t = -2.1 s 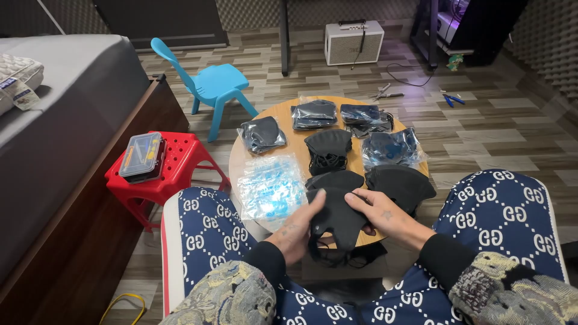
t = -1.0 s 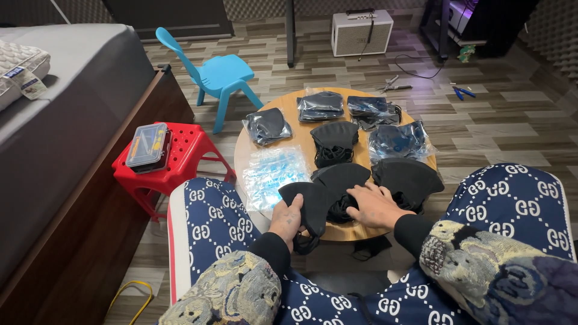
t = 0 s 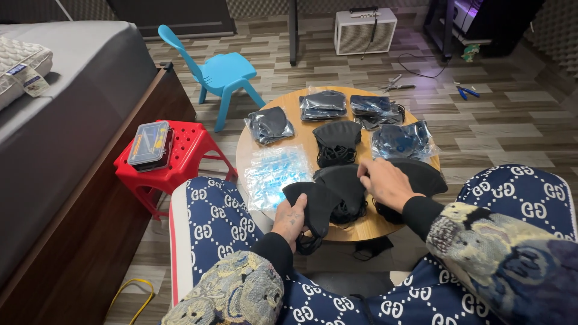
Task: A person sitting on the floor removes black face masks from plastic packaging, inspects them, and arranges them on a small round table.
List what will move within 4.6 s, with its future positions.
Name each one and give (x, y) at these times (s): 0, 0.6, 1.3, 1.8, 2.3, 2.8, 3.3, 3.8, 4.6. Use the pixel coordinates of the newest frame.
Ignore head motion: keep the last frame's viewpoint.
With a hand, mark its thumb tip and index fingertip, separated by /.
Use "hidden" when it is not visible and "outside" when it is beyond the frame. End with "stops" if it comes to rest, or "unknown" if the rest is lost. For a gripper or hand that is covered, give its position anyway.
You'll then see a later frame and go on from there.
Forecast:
stack of black face masks: (312, 205) (307, 195) (335, 211) (342, 209) (344, 204) (342, 203) (314, 203) stops
black face mask: (342, 182) (342, 206) (337, 207) hidden hidden hidden hidden hidden hidden
left hand: (305, 191)/(299, 199) (313, 185)/(309, 194) (315, 163)/(322, 187) (328, 179)/(330, 192) (314, 173)/(329, 174) (311, 165)/(334, 175) (309, 194)/(301, 199) stops
right hand: (364, 180)/(362, 179) (368, 193)/(362, 192) (364, 204)/(362, 200) (356, 192)/(356, 206) (354, 188)/(351, 207) (353, 185)/(353, 202) (353, 194)/(352, 191) (346, 209)/(348, 192) (353, 194)/(357, 190)

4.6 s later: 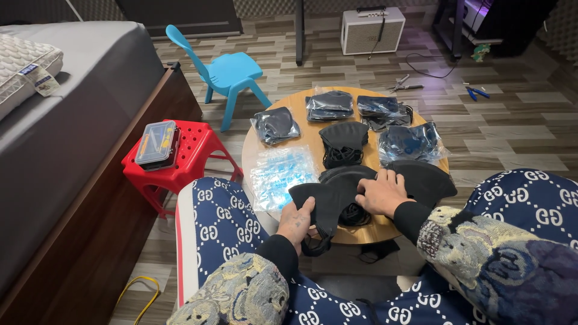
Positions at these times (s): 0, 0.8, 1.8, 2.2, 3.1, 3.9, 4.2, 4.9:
stack of black face masks: (320, 205) (312, 197) (343, 210) (347, 210) (349, 206) (318, 203) stops
black face mask: (348, 181) (376, 188) (347, 205) hidden hidden hidden hidden hidden
left hand: (314, 194)/(303, 198) (309, 186)/(301, 191) (327, 165)/(332, 187) (336, 187)/(332, 198) (317, 168)/(338, 171) (312, 190)/(303, 191) stops
right hand: (358, 196)/(362, 192) (404, 177)/(400, 169) (371, 200)/(368, 209) (364, 191)/(362, 204) (361, 185)/(360, 203) (349, 201)/(349, 188) (349, 210)/(351, 193) (358, 197)/(360, 192)

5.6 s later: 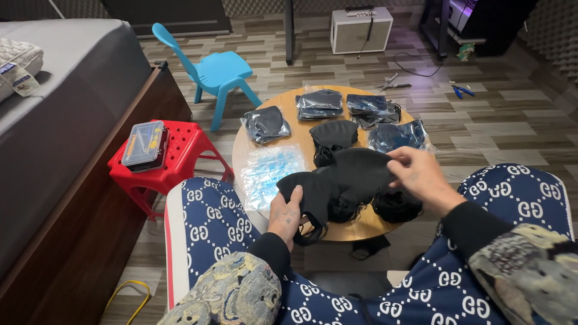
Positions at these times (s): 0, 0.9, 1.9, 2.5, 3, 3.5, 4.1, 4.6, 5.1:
stack of black face masks: (307, 194) (334, 209) (342, 203) (344, 203) (312, 199) (307, 200) (310, 200) (312, 201) (307, 191)
black face mask: (363, 174) (336, 204) hidden hidden hidden hidden hidden hidden hidden
black face mask: hidden hidden hidden hidden (339, 177) (339, 177) (339, 177) (340, 182) (379, 167)
left hand: (301, 183)/(293, 186) (334, 195)/(329, 195) (312, 170)/(325, 170) (317, 172)/(333, 174) (304, 195)/(301, 201) (304, 193)/(293, 199) (304, 195)/(293, 200) (306, 194)/(297, 199) (304, 184)/(295, 190)
right hand: (392, 164)/(388, 154) (363, 198)/(362, 194) (360, 186)/(358, 205) (356, 183)/(354, 204) (345, 179)/(346, 187) (343, 206)/(346, 189) (351, 198)/(352, 192) (364, 187)/(362, 174) (405, 162)/(403, 158)

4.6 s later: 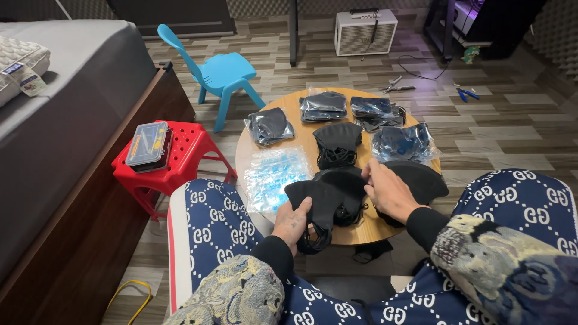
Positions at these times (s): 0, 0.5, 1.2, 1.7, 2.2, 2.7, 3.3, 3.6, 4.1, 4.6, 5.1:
stack of black face masks: (316, 202) (311, 193) (337, 207) (340, 209) (350, 204) (351, 205) (355, 211) (354, 197) (358, 199) (373, 185) (374, 185)
black face mask: (344, 183) (384, 170) (341, 202) hidden hidden hidden hidden hidden hidden hidden hidden
left hand: (310, 195)/(300, 200) (308, 186)/(299, 191) (340, 201)/(334, 201) (328, 188)/(324, 198) (319, 171)/(330, 173) (320, 172)/(338, 173) (343, 202)/(340, 201) (336, 197)/(332, 199) (345, 202)/(338, 204) (272, 200)/(261, 200) (277, 208)/(255, 209)
right hand: (369, 189)/(367, 176) (411, 165)/(409, 161) (368, 199)/(369, 191) (367, 198)/(367, 200) (367, 187)/(365, 206) (367, 186)/(361, 207) (366, 183)/(367, 195) (356, 192)/(357, 200) (360, 191)/(363, 192) (382, 178)/(381, 186) (380, 178)/(380, 187)

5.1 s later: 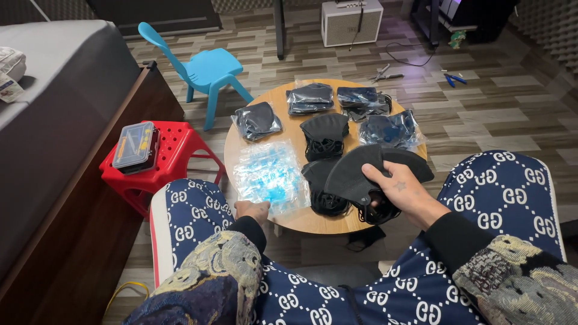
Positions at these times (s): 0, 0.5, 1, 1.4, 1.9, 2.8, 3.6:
stack of black face masks: (357, 175) (355, 176) (354, 166) (370, 142) (357, 168) (349, 182) (332, 181)
clear plastic bag: (270, 177) (272, 183) (287, 188) (316, 192) (318, 194) (327, 183) (323, 182)
left hand: (266, 204)/(245, 206) (272, 194)/(268, 184) (285, 167)/(280, 170) (311, 177)/(305, 178) (327, 184)/(322, 177) (316, 162)/(307, 152) (327, 174)/(318, 176)
right hand: (362, 168)/(364, 177) (361, 169)/(363, 178) (363, 155)/(366, 163) (374, 130)/(376, 133) (354, 167)/(351, 166) (356, 185)/(369, 191) (351, 175)/(351, 180)

